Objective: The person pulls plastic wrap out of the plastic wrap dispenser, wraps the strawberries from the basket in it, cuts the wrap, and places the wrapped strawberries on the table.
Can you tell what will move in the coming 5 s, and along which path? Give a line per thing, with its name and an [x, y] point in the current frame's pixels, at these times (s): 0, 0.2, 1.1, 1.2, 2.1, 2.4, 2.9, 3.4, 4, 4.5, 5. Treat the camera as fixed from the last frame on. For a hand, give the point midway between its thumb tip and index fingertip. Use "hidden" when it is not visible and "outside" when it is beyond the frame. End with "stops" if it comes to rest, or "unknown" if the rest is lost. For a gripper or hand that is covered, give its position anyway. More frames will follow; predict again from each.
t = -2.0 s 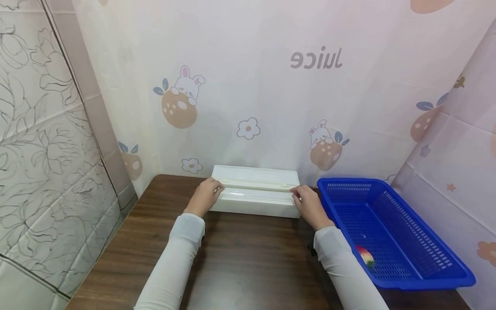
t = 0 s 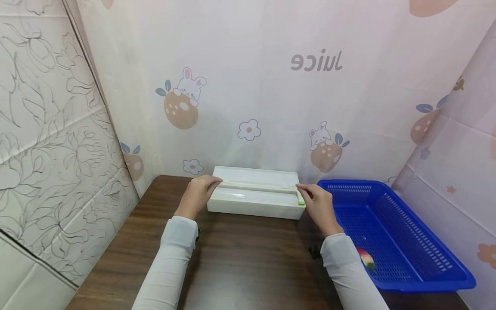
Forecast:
left hand: [227, 183] [227, 182] [226, 178] [226, 177] [224, 175] [223, 175] [222, 173] [221, 172] [221, 172] stops
right hand: [306, 188] [307, 187] [311, 184] [312, 183] [317, 182] [318, 181] [319, 180] [323, 180] [324, 180] stops

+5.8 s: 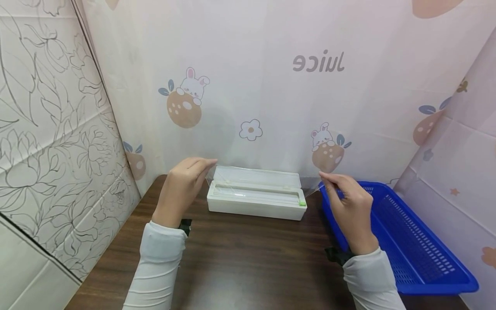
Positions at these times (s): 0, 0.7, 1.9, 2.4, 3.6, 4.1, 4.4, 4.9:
clear plastic wrap sheet: [263, 181] [264, 180] [265, 183] [265, 185] [264, 195] [266, 202] [266, 208] [265, 216]
right hand: [332, 178] [335, 176] [339, 182] [341, 185] [340, 200] [340, 208] [341, 216] [336, 224]

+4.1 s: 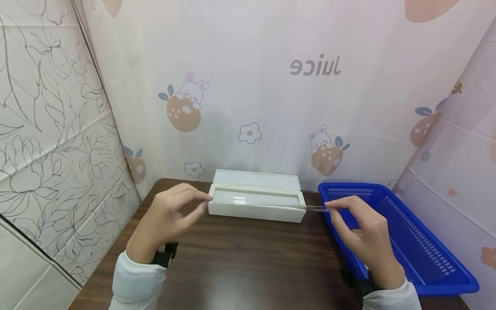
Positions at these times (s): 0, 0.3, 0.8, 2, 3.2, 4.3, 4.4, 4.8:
clear plastic wrap sheet: [264, 203] [265, 209] [263, 217] [259, 238] [257, 247] [257, 256] stops
left hand: [214, 203] [214, 210] [218, 219] [222, 254] [218, 267] [218, 279] [218, 280] [222, 276]
right hand: [338, 208] [338, 216] [334, 225] [314, 257] [308, 279] [308, 295] [306, 296] [306, 287]

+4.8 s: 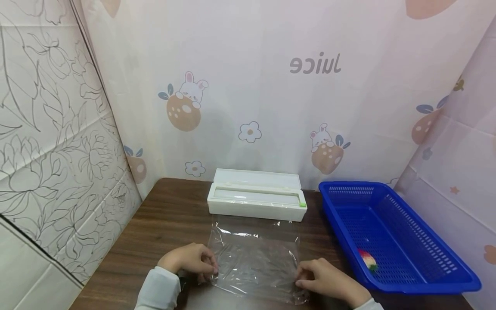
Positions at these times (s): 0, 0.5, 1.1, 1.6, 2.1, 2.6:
left hand: [222, 275] [224, 264] [227, 244] [224, 240] [222, 237] [220, 235]
right hand: [306, 287] [310, 267] [319, 251] [326, 239] [344, 229] [357, 229]

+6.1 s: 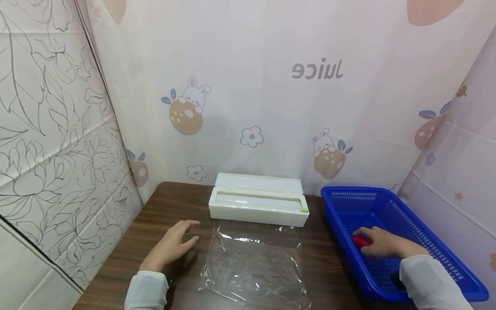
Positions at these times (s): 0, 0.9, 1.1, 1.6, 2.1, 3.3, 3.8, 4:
red strawberry: hidden [357, 227] [354, 225] [344, 223] [331, 226] [299, 236] [288, 239] [283, 241]
left hand: [205, 232] [207, 231] [209, 232] [212, 230] [217, 229] [230, 232] [242, 236] [247, 238]

